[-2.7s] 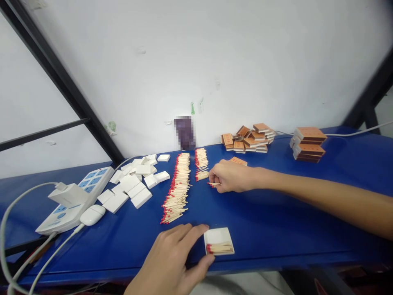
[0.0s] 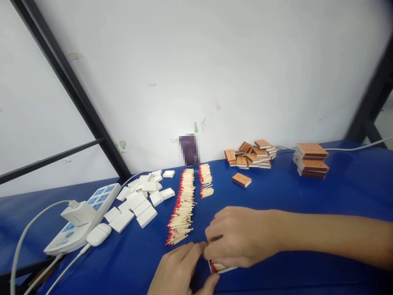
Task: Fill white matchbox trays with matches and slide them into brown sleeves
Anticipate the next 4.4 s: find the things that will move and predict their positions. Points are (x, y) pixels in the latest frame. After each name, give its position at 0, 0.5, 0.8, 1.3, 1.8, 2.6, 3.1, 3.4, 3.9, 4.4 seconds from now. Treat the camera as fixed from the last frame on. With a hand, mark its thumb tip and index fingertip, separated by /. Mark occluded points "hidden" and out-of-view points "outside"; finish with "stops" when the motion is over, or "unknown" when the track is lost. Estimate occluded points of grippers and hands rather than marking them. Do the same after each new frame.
white matchbox tray: (221, 264) (219, 265) (222, 259) (222, 259) (222, 258) (220, 255) (216, 256) (219, 256) (223, 262) (222, 260)
single red-tipped match: hidden (216, 218) (217, 220) (218, 223) (225, 223) hidden hidden hidden hidden hidden
left hand: (209, 271)/(211, 252) (209, 273)/(212, 250) (208, 273)/(211, 249) (210, 275)/(212, 251) (211, 272)/(212, 249) (210, 270)/(211, 250) (210, 275)/(205, 261) (210, 275)/(209, 253) (212, 279)/(213, 251) (211, 276)/(212, 247)
right hand: (216, 266)/(219, 259) (218, 266)/(223, 256) (222, 245)/(224, 242) (224, 228)/(228, 225) (238, 227)/(241, 228) (225, 225)/(231, 229) (238, 190)/(234, 190) (242, 190)/(232, 191) (221, 210)/(212, 204) (214, 204)/(203, 196)

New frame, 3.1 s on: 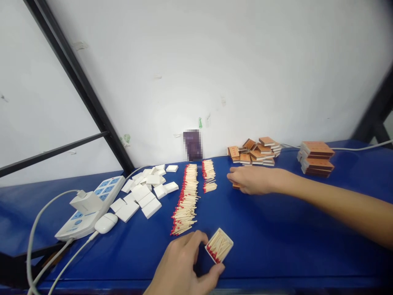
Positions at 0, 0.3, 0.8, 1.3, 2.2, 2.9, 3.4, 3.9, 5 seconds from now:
white matchbox tray: (219, 246) (223, 246) (226, 252) stops
left hand: (213, 263)/(209, 251) (213, 263)/(213, 244) (215, 267)/(217, 241) stops
right hand: (242, 185)/(237, 185) (246, 185)/(236, 186) (224, 204)/(215, 198) (217, 198)/(207, 190) (217, 199)/(212, 199) (218, 196)/(213, 196) (219, 197)/(214, 198) stops

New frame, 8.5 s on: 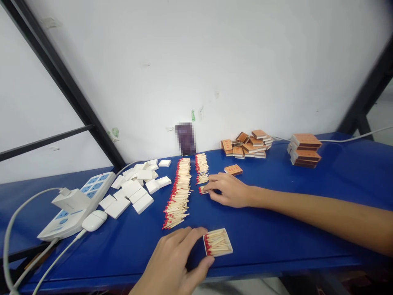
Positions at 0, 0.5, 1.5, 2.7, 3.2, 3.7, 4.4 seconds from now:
right hand: (209, 192)/(205, 195) (209, 191)/(204, 193) (209, 189)/(201, 184) (209, 189)/(203, 188) (206, 192)/(208, 190) (206, 191)/(214, 194) (209, 189)/(214, 191)

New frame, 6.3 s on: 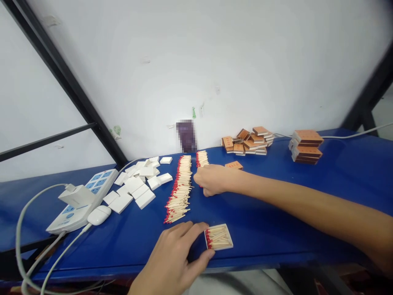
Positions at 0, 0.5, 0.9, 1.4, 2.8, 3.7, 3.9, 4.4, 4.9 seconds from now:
small bunch of red-tipped matches: (201, 187) (200, 188) (201, 187) (202, 187) (221, 212) (213, 231) hidden hidden hidden
right hand: (206, 191)/(202, 185) (206, 189)/(204, 187) (207, 188)/(207, 187) (208, 192)/(205, 185) (231, 217)/(229, 213) (229, 229)/(240, 238) (233, 237)/(236, 245) (226, 259)/(228, 261) (228, 234)/(236, 247)

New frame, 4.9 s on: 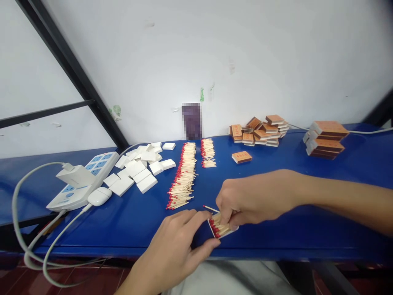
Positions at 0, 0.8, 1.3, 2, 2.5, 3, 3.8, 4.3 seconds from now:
white matchbox tray: (223, 226) (223, 226) (225, 227) (224, 238) (222, 222) (218, 215) (219, 218) (220, 220)
single red-tipped match: (211, 208) (211, 208) (209, 207) (197, 211) (227, 202) (220, 202) hidden hidden
left hand: (214, 241)/(214, 221) (214, 239)/(211, 230) (213, 242)/(215, 224) (207, 254)/(212, 237) (211, 237)/(212, 221) (209, 229)/(211, 213) stops
right hand: (236, 224)/(244, 239) (231, 228)/(233, 230) (218, 213)/(224, 215) (201, 212)/(204, 213) (237, 199)/(241, 200) (235, 203)/(236, 203) (230, 214)/(233, 218) (226, 214)/(232, 222)

